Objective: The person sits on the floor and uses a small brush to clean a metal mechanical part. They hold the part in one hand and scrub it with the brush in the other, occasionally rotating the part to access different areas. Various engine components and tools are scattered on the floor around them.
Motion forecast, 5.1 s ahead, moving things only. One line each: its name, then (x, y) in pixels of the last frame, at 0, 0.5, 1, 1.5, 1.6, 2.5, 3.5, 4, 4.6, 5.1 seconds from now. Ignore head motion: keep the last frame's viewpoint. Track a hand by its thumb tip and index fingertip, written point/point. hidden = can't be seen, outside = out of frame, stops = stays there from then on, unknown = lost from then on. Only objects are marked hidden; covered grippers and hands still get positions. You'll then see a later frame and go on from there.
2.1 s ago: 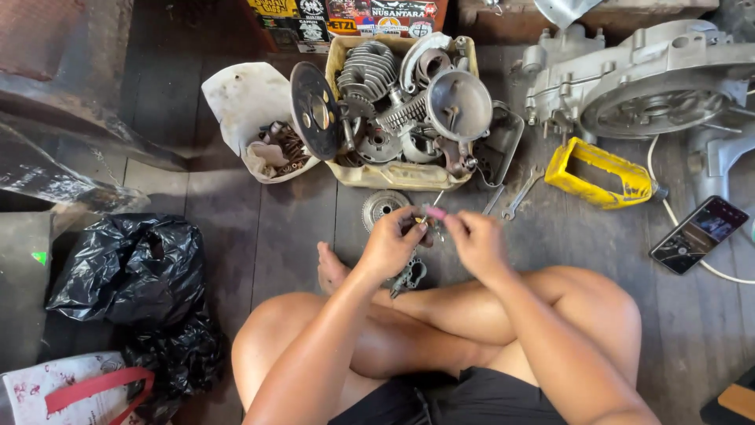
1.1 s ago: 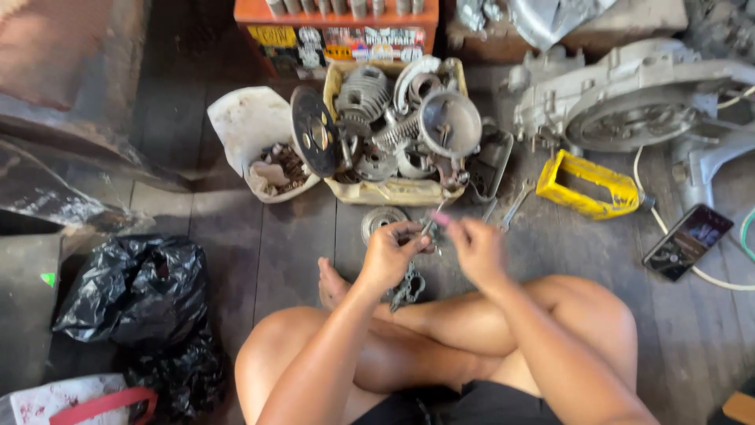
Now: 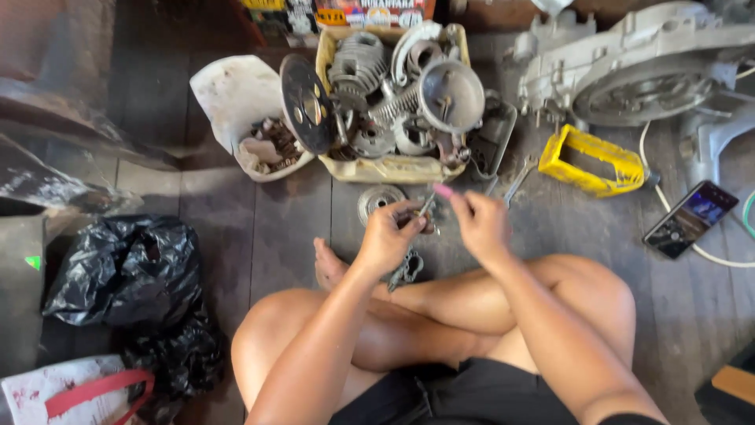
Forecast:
small pink brush: (445, 191) (442, 198) (437, 210) (433, 223) (445, 205) (452, 190) (436, 215) (430, 225) stops
right hand: (452, 198)/(468, 223) (451, 204)/(465, 228) (446, 213)/(459, 238) (445, 220)/(461, 247) (456, 209)/(466, 234) (461, 197)/(476, 222) (444, 216)/(459, 238) (436, 224)/(454, 246) stops

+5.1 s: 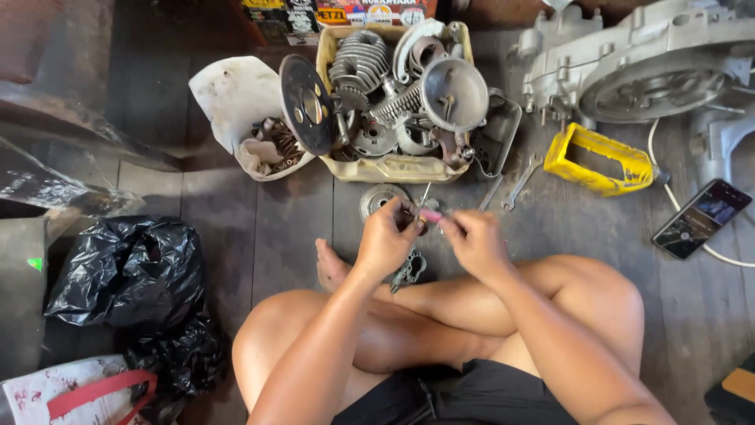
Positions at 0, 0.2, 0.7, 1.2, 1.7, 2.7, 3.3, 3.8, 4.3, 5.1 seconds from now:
small pink brush: (432, 216) (441, 197) (443, 196) (440, 204) (433, 212) (442, 201) (444, 205) (450, 187) (444, 205) (439, 213)
left hand: (420, 224)/(416, 216) (421, 227)/(414, 218) (425, 232)/(419, 214) (430, 231)/(424, 214) (429, 225)/(427, 213) (423, 231)/(427, 216) (429, 229)/(431, 211) (428, 227)/(431, 209) (427, 231)/(428, 213) (427, 230)/(428, 218)
right hand: (437, 219)/(459, 241) (448, 203)/(468, 225) (451, 202)/(472, 226) (450, 209)/(468, 231) (440, 218)/(464, 243) (451, 207)/(465, 231) (450, 208)/(468, 233) (461, 196)/(474, 221) (454, 209)/(470, 232) (449, 214)/(468, 238)

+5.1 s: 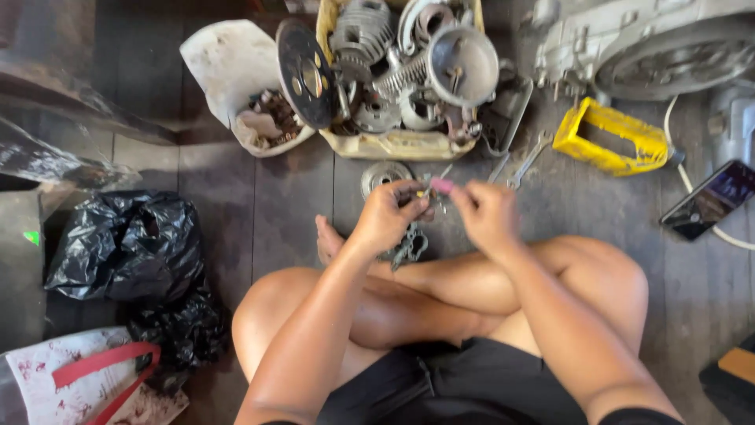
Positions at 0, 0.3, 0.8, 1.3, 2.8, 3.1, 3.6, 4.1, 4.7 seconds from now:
left hand: (429, 204)/(431, 191) (425, 198)/(428, 186) (423, 201)/(426, 190) (422, 194)/(429, 184) (424, 202)/(429, 185) (427, 201)/(432, 186) (423, 203)/(432, 188) (420, 198)/(431, 190) (417, 189)/(431, 183)
right hand: (452, 188)/(472, 213) (452, 180)/(470, 202) (440, 191)/(461, 217) (443, 192)/(457, 215) (437, 196)/(458, 218) (441, 192)/(462, 218) (443, 197)/(465, 227) (457, 182)/(472, 207) (451, 189)/(464, 211)

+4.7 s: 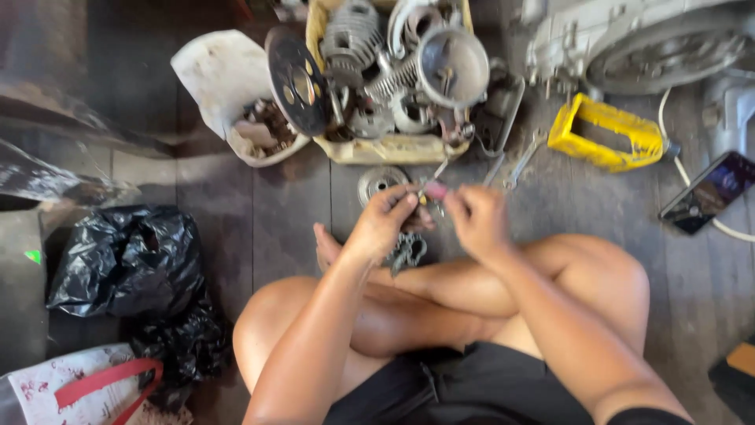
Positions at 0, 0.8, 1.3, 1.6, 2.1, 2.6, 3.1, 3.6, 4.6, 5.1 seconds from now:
small pink brush: (438, 191) (445, 187) (446, 171) (446, 170) (435, 185) (432, 189) (426, 208) (431, 199) (441, 183) (445, 174)
left hand: (415, 195)/(427, 190) (415, 198)/(425, 197) (412, 197)/(425, 197) (410, 195)/(418, 184) (406, 203)/(413, 192) (419, 216)/(418, 195) (413, 206)/(422, 195) (418, 205)/(421, 191) stops
right hand: (447, 195)/(461, 216) (453, 191)/(467, 214) (455, 176)/(469, 201) (454, 177)/(468, 201) (443, 189)/(462, 211) (439, 192)/(461, 216) (431, 209)/(447, 227) (437, 202)/(457, 222) (447, 185)/(467, 208) (452, 180)/(472, 201)

